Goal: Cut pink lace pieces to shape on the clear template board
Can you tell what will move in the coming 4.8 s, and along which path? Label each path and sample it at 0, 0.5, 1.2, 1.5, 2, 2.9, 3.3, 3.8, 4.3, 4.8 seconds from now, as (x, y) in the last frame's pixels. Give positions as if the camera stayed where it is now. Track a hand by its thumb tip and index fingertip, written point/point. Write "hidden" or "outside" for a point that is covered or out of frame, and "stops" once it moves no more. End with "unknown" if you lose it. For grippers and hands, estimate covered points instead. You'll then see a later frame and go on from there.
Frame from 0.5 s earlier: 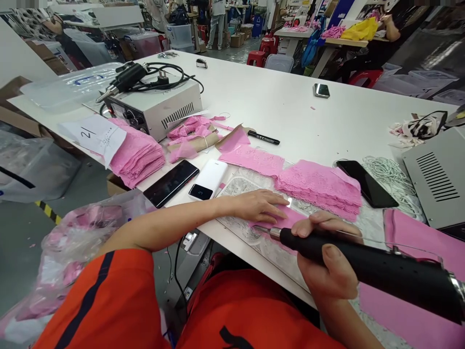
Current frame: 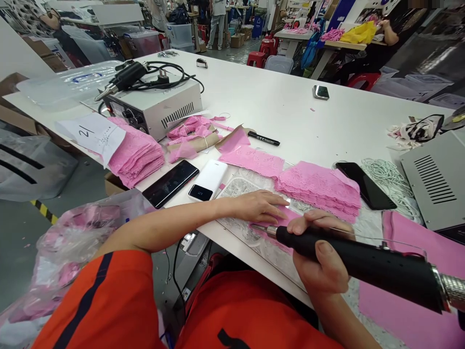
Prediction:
black handheld ultrasonic tool: (363, 263) (362, 261) (364, 262) (361, 261) (358, 260) outside outside outside outside outside
left hand: (277, 224)/(283, 220) (279, 218)/(285, 216) (262, 219)/(272, 212) (261, 219)/(272, 213) (262, 218)/(272, 213) (311, 284)/(332, 271) (316, 292)/(341, 280) (319, 288)/(338, 271) (322, 292)/(340, 273) (330, 298)/(341, 274)
right hand: (318, 240)/(318, 228) (315, 239)/(316, 227) (319, 240)/(320, 226) (317, 240)/(318, 226) (314, 238)/(316, 228) outside outside outside outside outside

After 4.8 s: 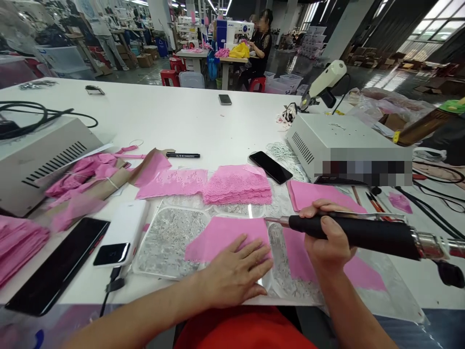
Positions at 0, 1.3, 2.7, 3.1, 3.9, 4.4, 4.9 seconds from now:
black handheld ultrasonic tool: (360, 233) (271, 210) (253, 228) (247, 231) (257, 225) (310, 218) (300, 213)
left hand: (269, 295)/(273, 262) (196, 271)/(198, 256) (189, 286)/(193, 269) (189, 286)/(193, 270) (189, 284)/(193, 269) (198, 271)/(201, 254) (198, 271)/(201, 254)
right hand: (323, 220)/(325, 213) (241, 204)/(243, 202) (228, 224)/(228, 219) (222, 228)/(222, 223) (232, 223)/(230, 216) (278, 209)/(279, 203) (270, 208)/(270, 204)

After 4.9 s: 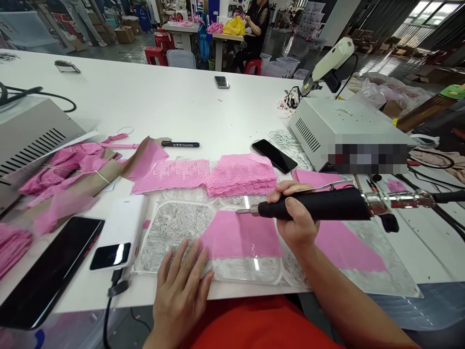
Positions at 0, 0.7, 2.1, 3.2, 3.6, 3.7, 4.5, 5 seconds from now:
black handheld ultrasonic tool: (323, 206) (357, 207) (397, 226) (421, 245) (459, 226) (453, 224) (435, 215) (444, 228)
left hand: (207, 268)/(210, 251) (207, 268)/(210, 253) (206, 266)/(213, 251) (204, 267)/(212, 253) (287, 269)/(298, 256) (306, 271)/(312, 258) (313, 278)/(316, 261) (313, 281)/(316, 265)
right hand: (287, 200)/(287, 196) (316, 200)/(316, 195) (352, 215)/(349, 210) (371, 234)/(367, 227) (403, 214)/(402, 207) (396, 211)/(396, 204) (383, 207)/(384, 203) (392, 222)/(391, 215)

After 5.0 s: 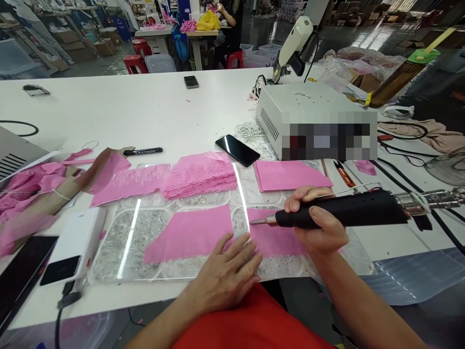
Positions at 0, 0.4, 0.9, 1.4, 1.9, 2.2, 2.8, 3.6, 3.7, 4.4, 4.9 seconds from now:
black handheld ultrasonic tool: (349, 210) (357, 214) (358, 227) (407, 223) (383, 218) (383, 213) (416, 222) (463, 231) (463, 231) outside outside
left hand: (256, 274)/(262, 258) (255, 274)/(261, 259) (257, 276)/(263, 261) (253, 251)/(260, 235) (254, 246)/(261, 231) (253, 244)/(261, 230) stops
right hand: (311, 209)/(309, 202) (318, 213)/(314, 206) (319, 226)/(314, 219) (358, 211)/(359, 204) (340, 205)/(341, 200) (344, 203)/(346, 199) (369, 208)/(370, 202) (407, 212)/(408, 206) (404, 211)/(404, 206) (410, 212)/(412, 208) (425, 227)/(425, 223)

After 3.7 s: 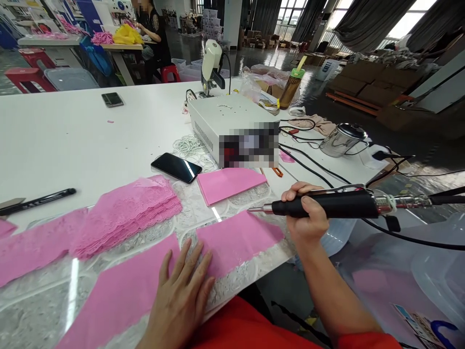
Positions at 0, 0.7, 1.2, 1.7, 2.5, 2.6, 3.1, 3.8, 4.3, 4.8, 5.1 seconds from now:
black handheld ultrasonic tool: (334, 205) (338, 203) (352, 215) (378, 219) (384, 226) (392, 228) (410, 239) (401, 220) (374, 231) (311, 235) (311, 235)
pink lace piece: (238, 239) (238, 239) (238, 239) (238, 239) (238, 239) (238, 239) (238, 239) (238, 239) (248, 247) (156, 286) (150, 285)
left hand: (208, 274)/(213, 253) (204, 274)/(212, 252) (206, 274)/(213, 251) (205, 274)/(215, 253) (207, 275)/(219, 253) (208, 275)/(219, 252) (208, 275)/(220, 252) (233, 275)/(251, 265) (279, 232)/(278, 234) (109, 296)/(116, 291) (74, 340)/(89, 331)
right hand: (304, 199)/(303, 195) (307, 198)/(307, 195) (317, 208)/(317, 204) (337, 209)/(335, 205) (340, 216)/(339, 213) (350, 218)/(347, 213) (361, 225)/(360, 220) (368, 205)/(371, 202) (345, 225)/(355, 219) (258, 274)/(254, 266) (195, 244)/(193, 236)

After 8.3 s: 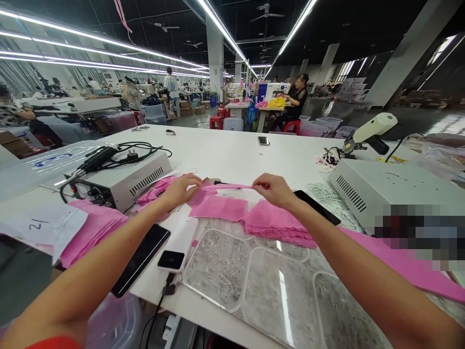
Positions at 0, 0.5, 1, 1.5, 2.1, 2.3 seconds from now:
pink lace piece: (222, 187) (230, 201) stops
left hand: (202, 189)/(204, 192) (237, 218)/(237, 221) (251, 220)/(252, 226) (255, 210)/(256, 215) (254, 216)/(255, 222) (252, 230)/(253, 236)
right hand: (255, 189)/(253, 194) (281, 210)/(276, 212) (289, 219)/(282, 218) (281, 220)/(279, 215) (304, 224)/(298, 226) (291, 241)/(289, 230)

